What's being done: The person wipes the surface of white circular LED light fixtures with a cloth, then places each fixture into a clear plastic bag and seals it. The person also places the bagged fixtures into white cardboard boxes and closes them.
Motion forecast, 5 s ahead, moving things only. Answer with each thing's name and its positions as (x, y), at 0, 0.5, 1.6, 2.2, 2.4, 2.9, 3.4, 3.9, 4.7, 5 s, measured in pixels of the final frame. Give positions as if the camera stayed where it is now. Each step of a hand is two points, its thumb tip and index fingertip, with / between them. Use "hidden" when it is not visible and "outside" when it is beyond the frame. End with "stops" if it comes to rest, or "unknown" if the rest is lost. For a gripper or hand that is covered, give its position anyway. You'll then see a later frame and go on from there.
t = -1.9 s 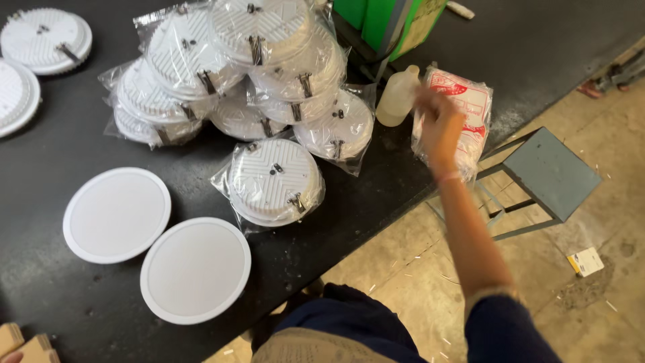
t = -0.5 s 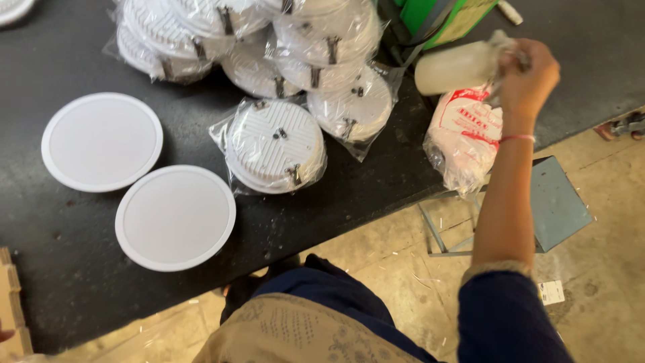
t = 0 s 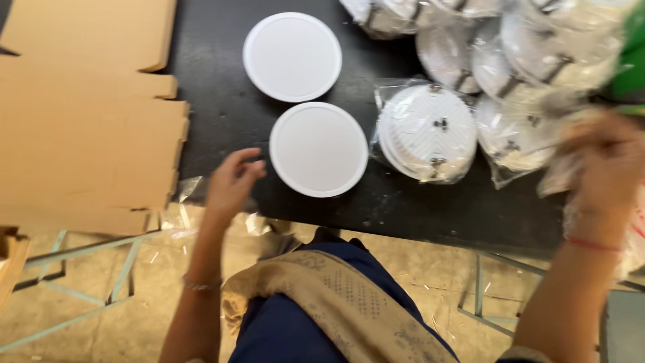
off-white wiping cloth: (566, 156) (341, 133) (325, 107) (332, 181) (300, 172) (343, 162) (352, 124) (303, 191) (328, 65) (297, 11)
translucent plastic bottle: (625, 150) (578, 152) stops
left hand: (258, 165)/(255, 153) (281, 165)/(276, 140) (284, 170)/(278, 139) (279, 159)/(279, 138) (279, 159)/(279, 138) (278, 159)/(277, 137) (278, 160)/(277, 137) (277, 156)/(276, 135) (268, 66)/(256, 38) (268, 69)/(252, 38)
right hand: (559, 145)/(559, 139) (338, 159)/(334, 135) (328, 139)/(319, 109) (341, 201)/(320, 187) (311, 194)/(298, 178) (346, 183)/(332, 162) (354, 149)/(343, 127) (328, 212)/(300, 198) (329, 64)/(325, 51) (299, 25)/outside

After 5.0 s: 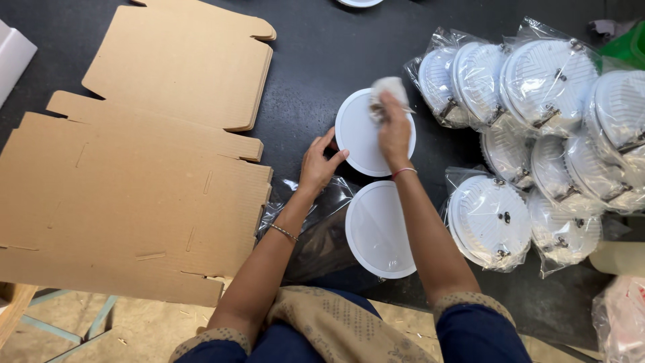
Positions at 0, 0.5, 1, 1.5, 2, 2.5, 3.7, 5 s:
off-white wiping cloth: (388, 98) (392, 112) (352, 139) (400, 99) (343, 143) (330, 148) (341, 164) (562, 287)
clear plastic bag: (312, 227) (312, 227) (312, 227) (312, 227) (312, 227) (321, 216) (314, 224) (349, 301)
left hand: (354, 145)/(340, 113) (353, 150)/(341, 117) (351, 151)/(340, 118) (348, 154)/(340, 119) (342, 160)/(347, 132) (332, 112)/(331, 117) (317, 118)/(314, 126) (384, 295)/(424, 289)
right hand: (386, 108)/(377, 81) (390, 128)/(382, 111) (361, 148)/(352, 137) (402, 103)/(398, 92) (355, 155)/(341, 149) (337, 164)/(325, 157) (352, 182)/(342, 176) (468, 262)/(474, 220)

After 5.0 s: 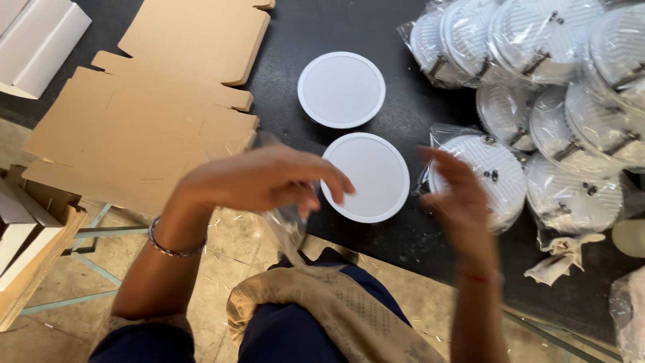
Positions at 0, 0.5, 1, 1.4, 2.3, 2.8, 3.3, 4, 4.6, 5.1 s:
white round LED fixture: (342, 90) (342, 90) (342, 90) (342, 90) (342, 89) (356, 78) (344, 108) (320, 119) (326, 131) (324, 110)
clear plastic bag: (282, 207) (277, 209) (241, 12) (241, 34) (238, 51) (217, 61) (231, 70) (266, 101) (290, 112) (317, 107)
left hand: (308, 197)/(344, 193) (236, 176)/(262, 134) (160, 9)/(136, 12) (206, 51)/(204, 42) (259, 107)/(260, 101) (262, 89)/(265, 63) (273, 94)/(285, 55) (307, 131)/(324, 93) (329, 138)/(350, 100) (333, 179)/(363, 135)
right hand: (426, 201)/(437, 161) (334, 190)/(330, 181) (316, 17)/outside (264, 37)/outside (322, 108)/(333, 89) (337, 81)/(346, 72) (398, 100)/(386, 95) (373, 119)/(362, 118) (376, 124)/(369, 123) (369, 122)/(367, 111)

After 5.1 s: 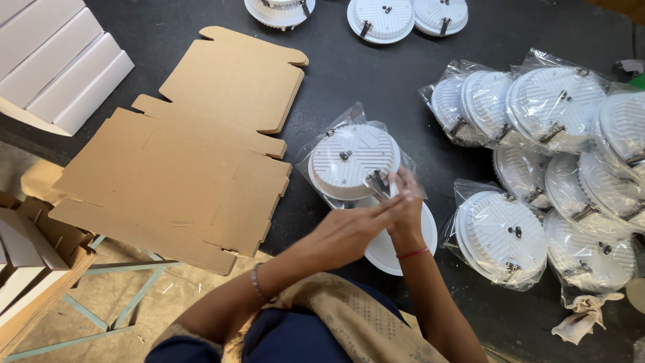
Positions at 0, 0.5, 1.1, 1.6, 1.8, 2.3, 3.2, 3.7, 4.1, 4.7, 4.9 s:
white round LED fixture: (354, 161) (344, 160) (335, 164) (336, 172) (337, 169) (333, 171) (338, 178) (327, 179) (331, 182) (329, 168) (332, 170)
clear plastic bag: (355, 161) (338, 151) (337, 144) (344, 154) (348, 153) (344, 152) (341, 171) (329, 173) (334, 177) (328, 166) (330, 168)
left hand: (371, 232)/(405, 192) (331, 174)/(354, 157) (326, 139)/(323, 121) (332, 162)/(330, 141) (331, 159)/(330, 146) (337, 153)/(338, 137) (338, 159)/(329, 148) (358, 179)/(342, 167) (332, 167)/(332, 156) (328, 177)/(326, 155) (328, 173)/(332, 148)
right hand: (396, 175)/(393, 164) (386, 161)/(384, 154) (391, 145)/(400, 112) (386, 122)/(386, 116) (424, 115)/(411, 112) (369, 153)/(360, 136) (346, 167)/(351, 162) (346, 164)/(347, 157) (343, 167)/(341, 159) (341, 171)/(327, 142) (333, 175)/(323, 131)

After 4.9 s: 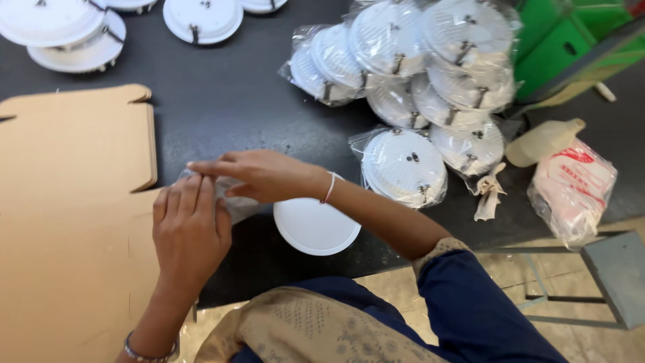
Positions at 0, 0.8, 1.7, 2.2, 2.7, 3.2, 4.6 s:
white round LED fixture: (222, 197) (286, 120) stops
clear plastic bag: (222, 194) (283, 118) stops
clear plastic bag: hidden hidden (571, 220) (458, 244) (415, 236) (335, 253) (245, 261)
left hand: (221, 201)/(210, 175) (233, 211)/(197, 178) (382, 226)/(376, 195) (445, 212)/(443, 204) (405, 210)/(399, 211) (324, 224)/(311, 238) (175, 236)/(186, 239)
right hand: (230, 198)/(190, 162) (309, 109)/(311, 106) (549, 225)/(554, 221) (473, 219)/(465, 195) (418, 231)/(406, 202) (333, 265)/(332, 230) (270, 195)/(271, 200)

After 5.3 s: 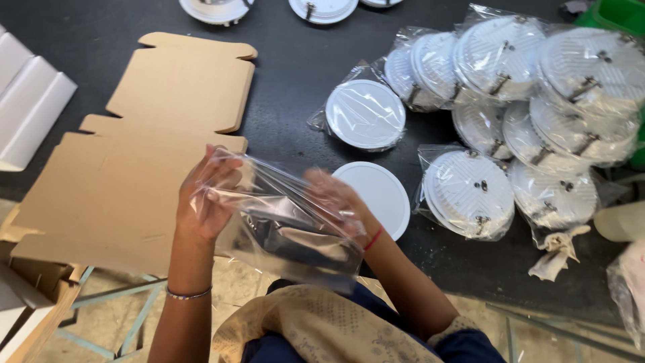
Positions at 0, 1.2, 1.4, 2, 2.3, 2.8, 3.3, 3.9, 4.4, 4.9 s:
white round LED fixture: (368, 204) (368, 204) (368, 204) (368, 204) (367, 201) (405, 235) (360, 228) (345, 210) (342, 203) (350, 217)
clear plastic bag: (285, 220) (250, 143) (248, 152) (267, 171) (277, 173) (295, 179) (299, 197) (341, 207) (348, 208) (358, 195)
left hand: (204, 151)/(218, 163) (295, 206)/(279, 175) (250, 191)/(244, 180) (286, 188)/(277, 176) (304, 195)/(306, 181) (338, 184)/(339, 170) (361, 224)/(365, 199) (391, 279)/(398, 244) (336, 230)/(348, 208) (332, 194)/(333, 177)
right hand: (324, 186)/(313, 202) (230, 140)/(249, 87) (253, 183)/(242, 154) (364, 254)/(370, 233) (371, 242)/(368, 225) (463, 240)/(451, 232) (414, 237)/(406, 229) (384, 226)/(379, 214) (383, 214)/(376, 205) (432, 175)/(421, 173)

